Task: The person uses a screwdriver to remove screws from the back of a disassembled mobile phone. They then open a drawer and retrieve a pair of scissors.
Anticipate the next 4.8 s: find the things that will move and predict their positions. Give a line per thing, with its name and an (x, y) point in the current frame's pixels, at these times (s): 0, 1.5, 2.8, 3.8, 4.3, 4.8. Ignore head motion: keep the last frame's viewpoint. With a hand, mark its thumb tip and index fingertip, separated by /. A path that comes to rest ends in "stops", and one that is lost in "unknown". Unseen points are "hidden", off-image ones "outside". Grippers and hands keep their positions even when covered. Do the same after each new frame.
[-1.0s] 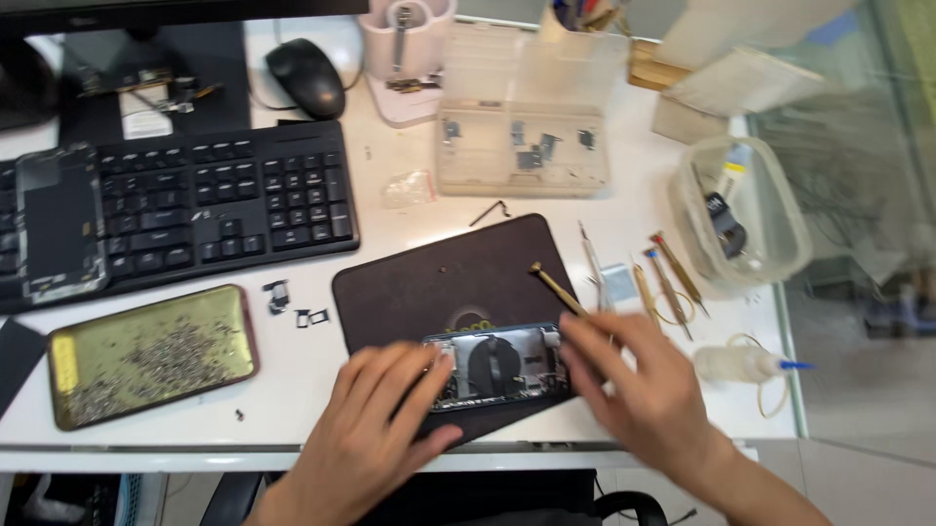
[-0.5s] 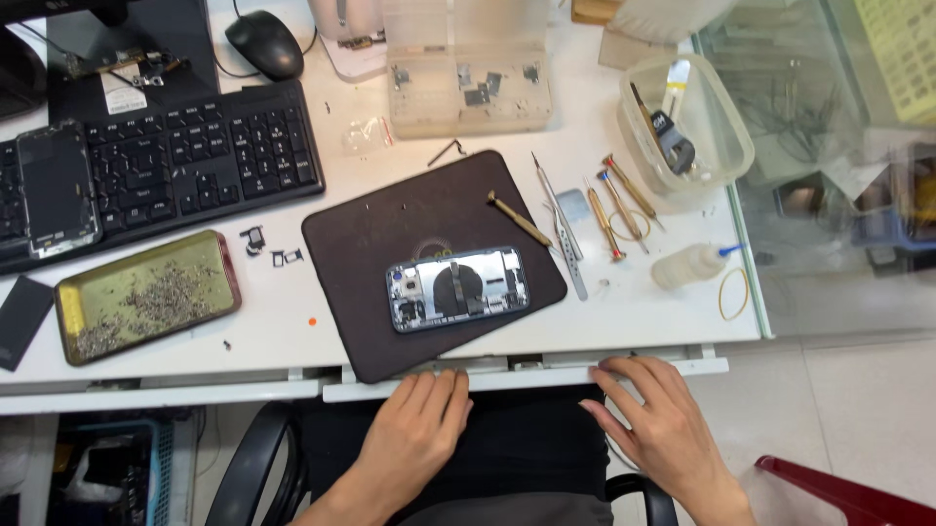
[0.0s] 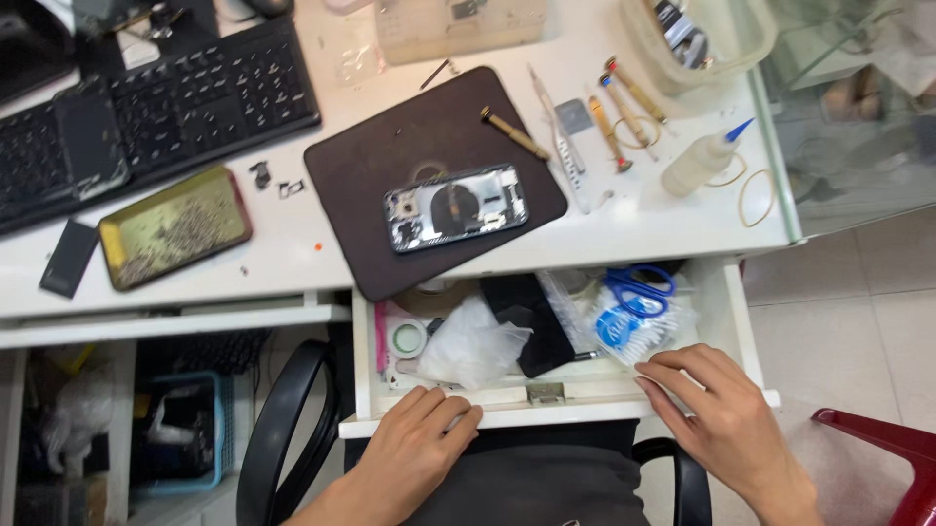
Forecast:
white desk drawer: (548, 348) (562, 440) stops
blue-handled scissors: (626, 286) (626, 286) (626, 286) (662, 503) (743, 494) (702, 427)
thin white tape ring: hidden (565, 355) hidden (579, 397) (551, 399) (554, 405)
left hand: (461, 440)/(475, 408) (464, 421)/(461, 367) (569, 455)/(530, 422) (584, 387)/(564, 362) (567, 393)/(577, 364) (590, 408)/(568, 386)
right hand: (644, 387)/(646, 366) (625, 466)/(635, 405) (617, 392)/(601, 363) outside/(655, 492) outside/(727, 475) (690, 458)/(687, 399)

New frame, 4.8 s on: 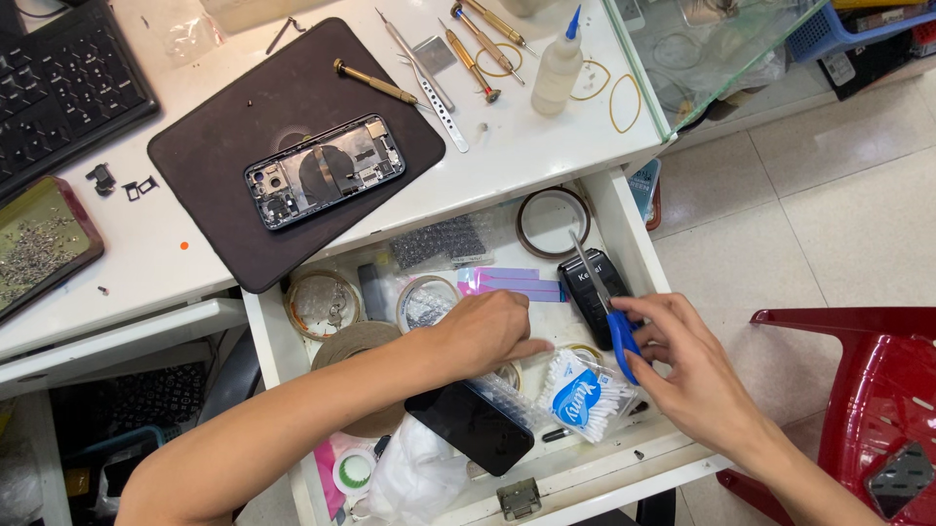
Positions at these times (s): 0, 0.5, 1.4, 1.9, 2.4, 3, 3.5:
blue-handled scissors: (613, 317) (599, 299) (609, 293) (611, 296) (608, 292) stops
clear tape roll: (429, 304) (429, 304) (437, 305) (452, 300) (503, 299) stops
left hand: (530, 343)/(506, 329) (514, 310)/(521, 281) (410, 297)/(370, 287) (406, 337)/(392, 303) (372, 312)/(357, 282) (352, 306)/(355, 298) (364, 310)/(357, 287)
right hand: (624, 357)/(608, 301) (614, 335)/(601, 282) (630, 335)/(617, 284) (625, 336)/(615, 287) stops

